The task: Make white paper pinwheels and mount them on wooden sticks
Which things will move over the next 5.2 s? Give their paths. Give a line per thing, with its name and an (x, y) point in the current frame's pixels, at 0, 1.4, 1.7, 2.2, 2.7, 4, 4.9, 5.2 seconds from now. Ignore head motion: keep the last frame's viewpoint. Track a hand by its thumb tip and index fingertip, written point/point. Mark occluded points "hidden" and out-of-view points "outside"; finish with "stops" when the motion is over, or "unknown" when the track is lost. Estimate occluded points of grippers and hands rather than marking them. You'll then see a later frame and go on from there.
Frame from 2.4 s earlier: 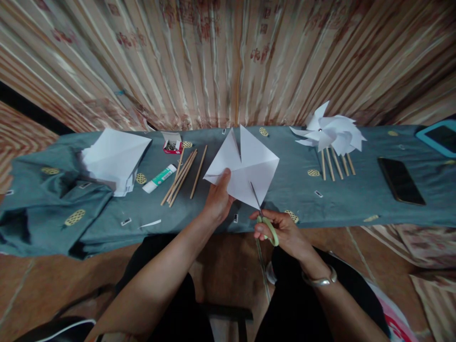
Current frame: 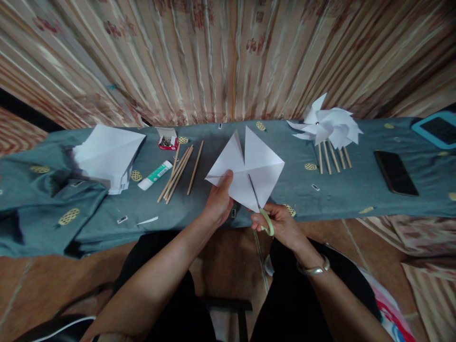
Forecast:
white paper square with diagonal slits: (247, 170) (244, 187) (251, 199) (253, 172) (224, 159) (229, 162) stops
green-handled scissors: (261, 211) (306, 188) (288, 192) (285, 180) (265, 202) (254, 214) stops
left hand: (233, 169)/(236, 168) (233, 180)/(233, 178) (243, 187)/(242, 186) (260, 196)/(253, 177) (229, 175)/(224, 167) (234, 178)/(231, 173) stops
right hand: (248, 220)/(249, 219) (288, 195)/(289, 187) (272, 202)/(272, 193) (264, 184)/(270, 180) (255, 206)/(250, 206) (244, 224)/(244, 226) stops

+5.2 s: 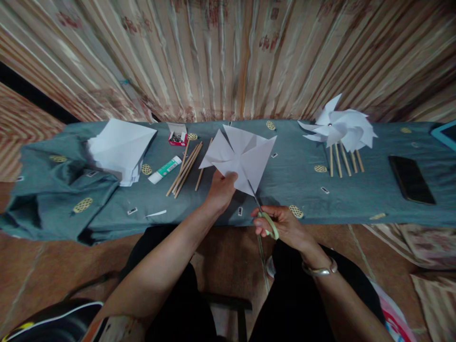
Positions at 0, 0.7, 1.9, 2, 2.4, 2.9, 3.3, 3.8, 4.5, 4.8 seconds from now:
white paper square with diagonal slits: (239, 159) (240, 161) (242, 162) (242, 161) (244, 162) (249, 163) (249, 164) (252, 168) stops
left hand: (241, 174)/(239, 168) (242, 178)/(241, 173) (243, 179)/(244, 174) (244, 179)/(245, 175) (247, 176)/(243, 172) (251, 180)/(246, 176) (250, 180)/(246, 175) (251, 184)/(248, 180) stops

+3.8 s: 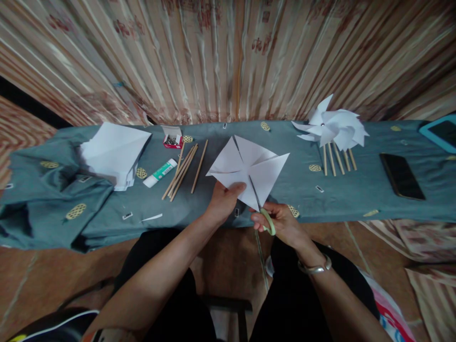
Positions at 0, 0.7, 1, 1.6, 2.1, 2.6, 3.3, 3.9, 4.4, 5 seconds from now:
white paper square with diagonal slits: (247, 169) (247, 171) (246, 171) (247, 172) (233, 165) (246, 183) stops
green-handled scissors: (261, 209) (261, 208) (260, 209) (261, 209) (284, 218) (306, 180) (302, 178) stops
left hand: (246, 186)/(243, 181) (246, 187)/(244, 180) (245, 187)/(244, 183) (246, 187)/(244, 183) (236, 178)/(232, 173) (231, 181)/(209, 151) (244, 201)/(248, 187) (245, 202)/(247, 186) (233, 192)/(234, 178) (229, 194)/(229, 178)
right hand: (249, 219)/(248, 218) (248, 220)/(253, 221) (248, 220)/(252, 219) (247, 218)/(253, 221) (273, 228)/(272, 220) (300, 189)/(315, 177) (258, 179)/(268, 165) (276, 187)/(280, 172) (258, 194)/(258, 184) (244, 192)/(238, 181)

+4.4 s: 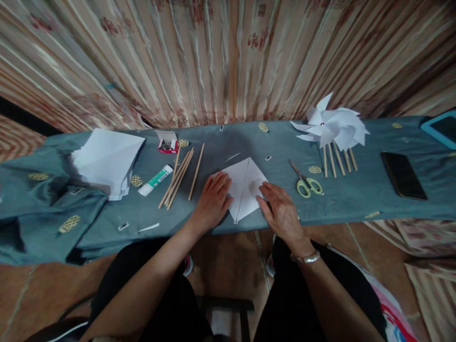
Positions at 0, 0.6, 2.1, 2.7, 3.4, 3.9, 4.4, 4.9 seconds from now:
green and white glue stick: (157, 179) (157, 179) (157, 179) (157, 179) (152, 172) (237, 198) (268, 173) (266, 170)
white glue stick cap: (144, 190) (144, 190) (144, 190) (144, 190) (139, 186) (219, 208) (211, 165) (212, 164)
left hand: (232, 198)/(233, 182) (228, 200)/(227, 183) (244, 211)/(247, 195) (236, 204)/(239, 184) (149, 183)/(150, 176) (228, 208)/(230, 205) (212, 169)/(215, 158) (237, 193)/(241, 188)
right hand: (258, 200)/(258, 189) (243, 198)/(238, 187) (249, 159)/(250, 155) (250, 165)/(250, 159) (241, 178)/(240, 172) (239, 194)/(236, 195) (270, 165)/(264, 172) (259, 170)/(261, 171)

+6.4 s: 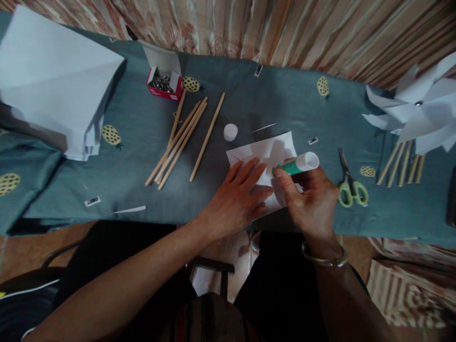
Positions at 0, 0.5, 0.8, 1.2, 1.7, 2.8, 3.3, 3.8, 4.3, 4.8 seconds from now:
white paper square with diagonal slits: (265, 174) (264, 174) (264, 174) (264, 174) (264, 173) (266, 173) (265, 173) (265, 174) (268, 176) (272, 184)
green and white glue stick: (294, 165) (289, 165) (289, 166) (290, 169) (293, 171) (299, 166) (294, 165) (290, 167) (324, 168) (310, 172)
left hand: (264, 207)/(270, 194) (264, 207)/(272, 193) (264, 207)/(273, 192) (263, 207)/(272, 191) (263, 207)/(274, 190) (265, 209)/(271, 193) (263, 208)/(271, 192) (264, 207)/(273, 192) (265, 201)/(274, 177) (235, 140)/(242, 125)
right hand: (275, 171)/(281, 171) (271, 170)/(276, 173) (270, 173)/(276, 173) (272, 176)/(276, 174) (274, 180)/(279, 176) (279, 174)/(283, 172) (275, 173)/(280, 170) (271, 175)/(276, 172) (332, 162)/(315, 164) (326, 171)/(308, 172)

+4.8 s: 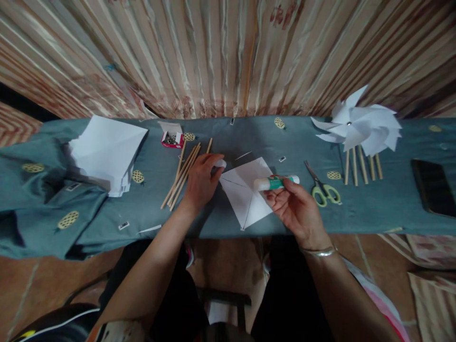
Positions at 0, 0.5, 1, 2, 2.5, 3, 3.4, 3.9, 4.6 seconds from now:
green and white glue stick: (276, 182) (269, 191) (263, 196) (214, 191) (184, 181) (159, 174) stops
white glue stick cap: (220, 164) (236, 190) (234, 191) (190, 199) (165, 192) (145, 187) stops
left hand: (222, 168)/(226, 158) (239, 197)/(236, 183) (239, 201)/(237, 184) (201, 205)/(198, 193) unknown
right hand: (281, 180)/(273, 183) (272, 199)/(271, 187) (264, 202)/(265, 190) (253, 208)/(249, 194) (275, 204)/(273, 196) (263, 228)/(257, 210) (263, 227)/(257, 210) (258, 222)/(256, 205) (263, 215)/(258, 200)

